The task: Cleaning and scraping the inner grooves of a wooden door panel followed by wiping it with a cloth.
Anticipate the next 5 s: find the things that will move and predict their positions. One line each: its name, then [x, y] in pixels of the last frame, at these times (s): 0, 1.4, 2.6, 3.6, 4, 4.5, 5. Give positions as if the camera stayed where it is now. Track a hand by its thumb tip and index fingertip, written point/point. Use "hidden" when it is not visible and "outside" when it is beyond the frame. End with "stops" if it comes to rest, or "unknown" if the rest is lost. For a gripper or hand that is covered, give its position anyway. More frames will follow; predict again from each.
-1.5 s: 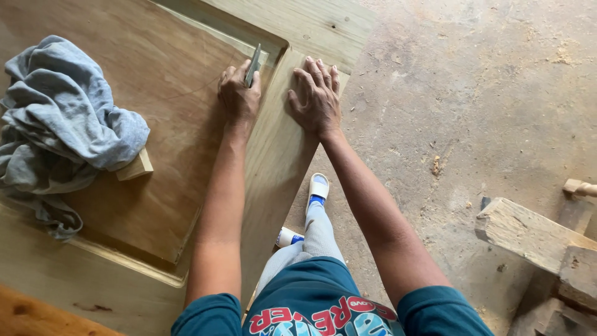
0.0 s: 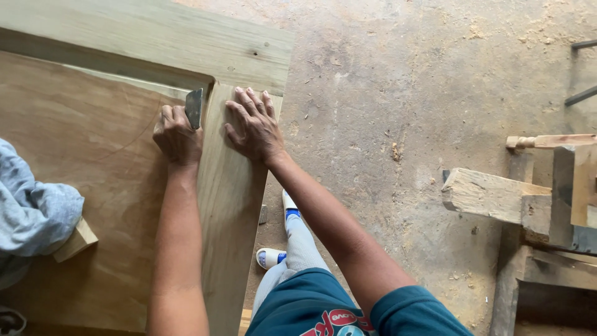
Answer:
sandpaper-wrapped sanding block: [193, 107] [166, 120] [177, 133] [190, 138] [193, 116] [200, 92] [200, 91]
left hand: [186, 115]/[185, 113] [172, 122]/[165, 131] [186, 134]/[180, 128] [185, 143]/[184, 140] [192, 124]/[189, 118] [196, 97]/[193, 99] [195, 99]/[192, 99]

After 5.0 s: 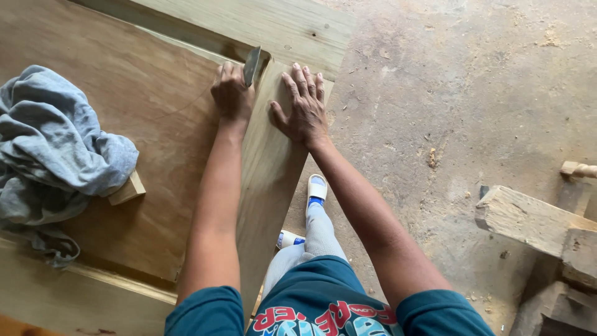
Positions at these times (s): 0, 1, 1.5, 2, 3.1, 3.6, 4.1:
sandpaper-wrapped sanding block: [251, 66] [215, 202] [226, 168] [232, 150] [218, 218] [228, 152] [219, 198]
left hand: [245, 74]/[243, 74] [214, 202]/[211, 186] [223, 173]/[220, 156] [226, 153]/[223, 143] [214, 214]/[207, 204] [225, 155]/[223, 139] [220, 194]/[216, 183]
right hand: [272, 105]/[285, 74] [279, 100]/[295, 70] [280, 100]/[294, 69] [279, 100]/[291, 70] [285, 101]/[297, 70] stops

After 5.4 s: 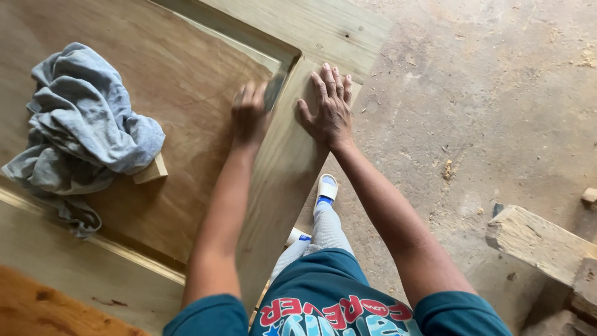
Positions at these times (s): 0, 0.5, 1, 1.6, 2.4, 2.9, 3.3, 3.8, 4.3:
sandpaper-wrapped sanding block: [274, 90] [283, 70] [289, 73] [225, 209] [221, 213] [219, 219] [236, 194] [240, 192] [244, 185]
left hand: [266, 95]/[267, 84] [274, 77]/[274, 66] [276, 71]/[279, 64] [225, 209]/[222, 192] [218, 207]/[210, 199] [214, 215]/[208, 205] [229, 188]/[224, 182] [231, 190]/[227, 179] [233, 182]/[230, 172]
right hand: [300, 103]/[314, 73] [299, 104]/[314, 73] [298, 111]/[314, 80] [306, 119]/[323, 95] [311, 115]/[327, 94] [313, 114]/[330, 95] [313, 119]/[328, 98] stops

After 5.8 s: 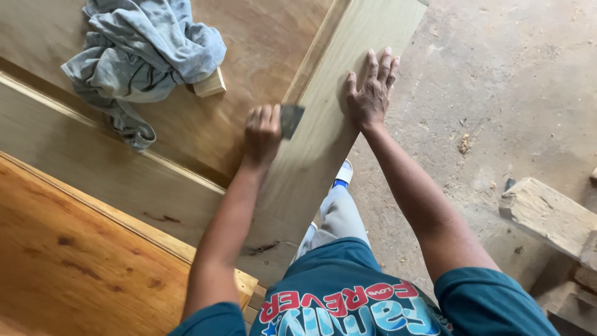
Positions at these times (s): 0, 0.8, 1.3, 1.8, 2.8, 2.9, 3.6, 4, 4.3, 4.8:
sandpaper-wrapped sanding block: [290, 120] [291, 86] [322, 33] [338, 5] outside outside [310, 73] [279, 129] [340, 46] [335, 44]
left hand: [274, 115]/[275, 103] [278, 79]/[280, 71] [310, 25]/[312, 18] outside outside outside [301, 64]/[297, 75] [275, 116]/[269, 127] [328, 34]/[325, 49] [322, 38]/[325, 43]
right hand: [351, 75]/[372, 52] [333, 81]/[354, 49] [346, 50]/[371, 15] [349, 48]/[378, 10] [353, 44]/[384, 9] [354, 43]/[384, 10] [358, 43]/[383, 12] [362, 52]/[388, 20] [365, 52]/[391, 19] [365, 51]/[394, 17]

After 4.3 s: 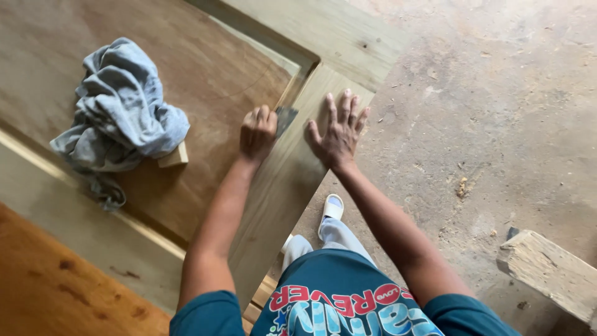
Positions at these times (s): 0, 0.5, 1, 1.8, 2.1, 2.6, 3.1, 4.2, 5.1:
sandpaper-wrapped sanding block: [285, 119] [281, 118] [299, 90] [226, 227] [227, 219] [254, 170] [192, 203] [159, 175] [160, 177]
gray-blue cloth: [121, 112] [121, 112] [121, 112] [121, 112] [121, 112] [121, 112] [121, 112] [121, 112] [122, 90]
left hand: [273, 111]/[271, 124] [268, 114]/[271, 118] [286, 88]/[286, 94] [220, 220]/[217, 225] [223, 211]/[217, 216] [244, 166]/[241, 171] [197, 194]/[193, 199] [163, 168]/[153, 169] [160, 167]/[151, 167]
right hand: [310, 121]/[329, 93] [310, 120]/[330, 92] [310, 119]/[329, 92] [320, 99]/[336, 73] [319, 102]/[336, 78] [322, 104]/[340, 80] [319, 95]/[337, 70] [294, 72]/[315, 45] [155, 65]/[146, 51]

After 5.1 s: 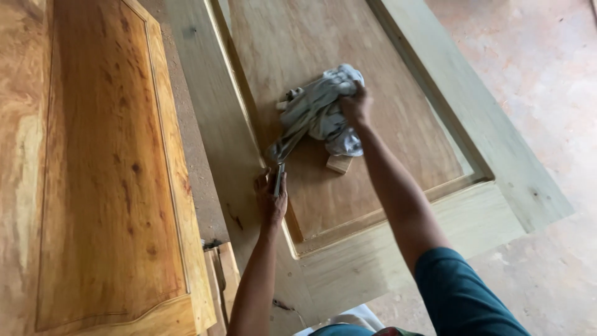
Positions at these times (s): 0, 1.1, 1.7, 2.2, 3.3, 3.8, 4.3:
sandpaper-wrapped sanding block: [279, 180] [296, 183] [295, 183] [285, 200] [272, 206] [255, 208] outside
gray-blue cloth: [325, 107] [440, 250] [356, 279] [491, 230] [573, 226] [392, 288] [262, 271]
left hand: [286, 172]/[279, 167] [304, 181]/[297, 184] [306, 180]/[294, 182] [293, 195]/[285, 200] [279, 201]/[264, 200] [266, 210]/[261, 196] outside
right hand: [337, 99]/[339, 87] [393, 243]/[410, 224] [297, 287]/[310, 257] [477, 223]/[474, 223] [487, 198]/[499, 175] [375, 242]/[342, 236] [261, 221]/[279, 192]

